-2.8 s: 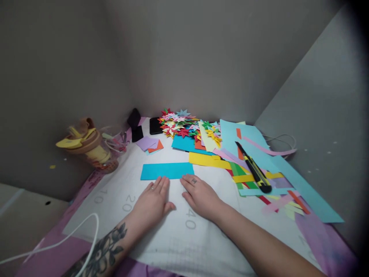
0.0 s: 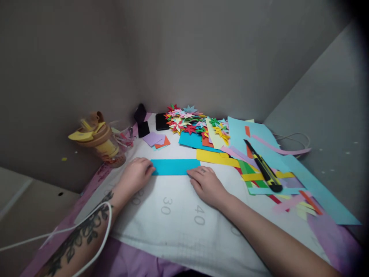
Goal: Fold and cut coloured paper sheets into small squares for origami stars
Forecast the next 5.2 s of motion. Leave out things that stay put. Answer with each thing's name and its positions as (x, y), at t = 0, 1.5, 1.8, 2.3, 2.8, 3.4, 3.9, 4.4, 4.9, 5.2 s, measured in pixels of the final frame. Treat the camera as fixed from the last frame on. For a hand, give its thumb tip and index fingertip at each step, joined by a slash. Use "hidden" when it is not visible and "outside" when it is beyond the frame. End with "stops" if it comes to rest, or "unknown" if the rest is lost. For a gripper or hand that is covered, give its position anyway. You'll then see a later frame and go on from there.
left hand: (154, 169)/(152, 171) (158, 167)/(153, 171) (158, 167)/(154, 171) (154, 169)/(157, 166) (149, 170)/(156, 168) (166, 169)/(164, 167) (169, 168)/(166, 170) (169, 168)/(166, 171) (168, 168)/(166, 171) (161, 170)/(165, 168)
right hand: (191, 180)/(185, 174) (171, 188)/(165, 177) (170, 188)/(164, 175) (159, 189)/(156, 176) (159, 190)/(156, 175) (179, 168)/(179, 164) (180, 167)/(182, 169) (177, 176)/(173, 175) (176, 182)/(171, 180) (172, 185)/(166, 178)

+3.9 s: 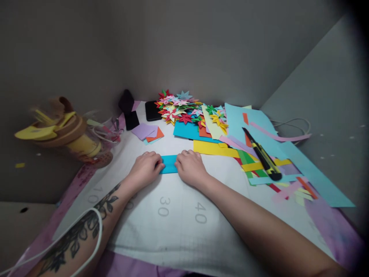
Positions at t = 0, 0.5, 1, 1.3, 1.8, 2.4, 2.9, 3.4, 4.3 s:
black and yellow utility knife: (264, 156) (264, 156) (264, 156) (264, 156) (264, 156) (264, 156) (262, 155) (261, 149) (227, 172)
left hand: (163, 164)/(160, 167) (163, 164)/(160, 167) (162, 164)/(160, 167) (155, 167)/(159, 164) (144, 166)/(152, 160) (151, 169)/(153, 163) (178, 187)/(182, 170) (188, 199)/(185, 171) (191, 194)/(190, 170)
right hand: (176, 162)/(178, 163) (174, 173)/(168, 172) (173, 179)/(166, 177) (168, 183)/(161, 175) (151, 192)/(143, 176) (196, 179)/(192, 171) (243, 157)/(243, 148) (262, 153)/(266, 144) (241, 175)/(224, 167)

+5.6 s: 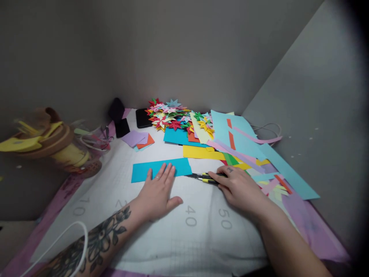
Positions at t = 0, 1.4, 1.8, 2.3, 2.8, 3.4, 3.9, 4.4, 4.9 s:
black and yellow utility knife: (210, 178) (206, 174) (202, 175) (201, 179) (196, 181) (186, 186) (168, 193) (169, 201) (237, 161)
left hand: (181, 198)/(175, 169) (157, 178)/(164, 179) (155, 181)/(164, 182) (151, 182)/(165, 181) (149, 182)/(165, 182) (148, 182)/(163, 183) (152, 183)/(163, 184) (147, 181)/(164, 179) (159, 188)/(158, 179)
right hand: (220, 180)/(207, 173) (216, 176)/(201, 169) (213, 176)/(198, 170) (213, 179)/(197, 173) (208, 182)/(194, 176) (200, 188)/(185, 180) (184, 193)/(169, 185) (189, 194)/(173, 189) (226, 163)/(221, 155)

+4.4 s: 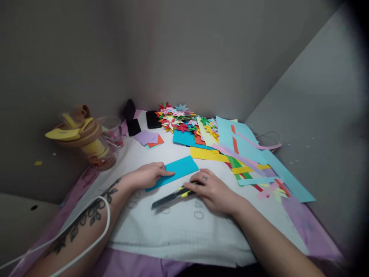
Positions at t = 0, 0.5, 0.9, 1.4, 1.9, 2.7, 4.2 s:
black and yellow utility knife: (183, 192) (242, 163) (248, 165) (248, 165) (248, 165) (245, 157) (217, 163)
narrow blue paper strip: hidden hidden hidden (187, 169) (249, 144) stops
left hand: (159, 176)/(174, 176) (171, 183)/(169, 175) (171, 183)/(168, 177) (174, 181)/(169, 174) (172, 186)/(172, 168) (166, 167)/(162, 172) (168, 174)/(165, 170)
right hand: (199, 189)/(185, 184) (231, 165)/(227, 157) (195, 167)/(192, 157) (207, 160)/(206, 159) (265, 152)/(274, 148) (238, 162)/(239, 157) (212, 167)/(206, 159)

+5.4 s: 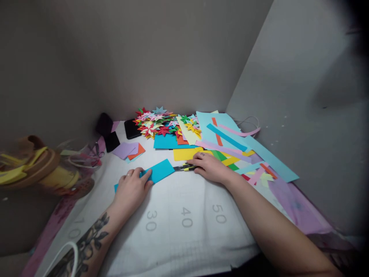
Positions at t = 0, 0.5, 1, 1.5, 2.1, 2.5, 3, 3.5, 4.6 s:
folded blue paper sheet: (146, 177) (146, 178) (146, 177) (146, 177) (148, 189) stops
black and yellow utility knife: (190, 166) (190, 167) (189, 170) (188, 174) (185, 170) (182, 171) (186, 176) (174, 182) (156, 213)
left hand: (150, 180)/(151, 172) (151, 181)/(164, 173) (152, 180)/(162, 171) (150, 181)/(160, 172) (144, 187)/(157, 177) (145, 186)/(157, 173) (145, 186)/(156, 174) (146, 186)/(157, 174) (150, 189)/(157, 175)
right hand: (195, 169)/(186, 163) (195, 168)/(185, 164) (197, 171)/(187, 167) (196, 175)/(186, 171) (191, 171)/(182, 166) (188, 172)/(179, 167) (193, 175)/(183, 172) (181, 181)/(172, 177) (169, 211)/(156, 207)

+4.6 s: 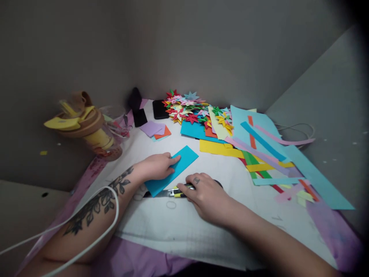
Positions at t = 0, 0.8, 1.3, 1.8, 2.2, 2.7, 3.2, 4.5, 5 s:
black and yellow utility knife: (180, 192) (229, 156) (226, 157) (227, 156) (227, 155) (219, 156) (214, 156) (226, 152) (226, 153)
left hand: (173, 170)/(180, 159) (171, 164)/(181, 153) (172, 163)/(181, 155) (173, 163)/(181, 155) (173, 163)/(182, 155) (174, 163)/(182, 155) (179, 166)/(180, 153) (183, 168)/(177, 148) (183, 170)/(177, 149)
right hand: (190, 195)/(177, 188) (237, 159)/(227, 151) (232, 160)/(223, 152) unknown

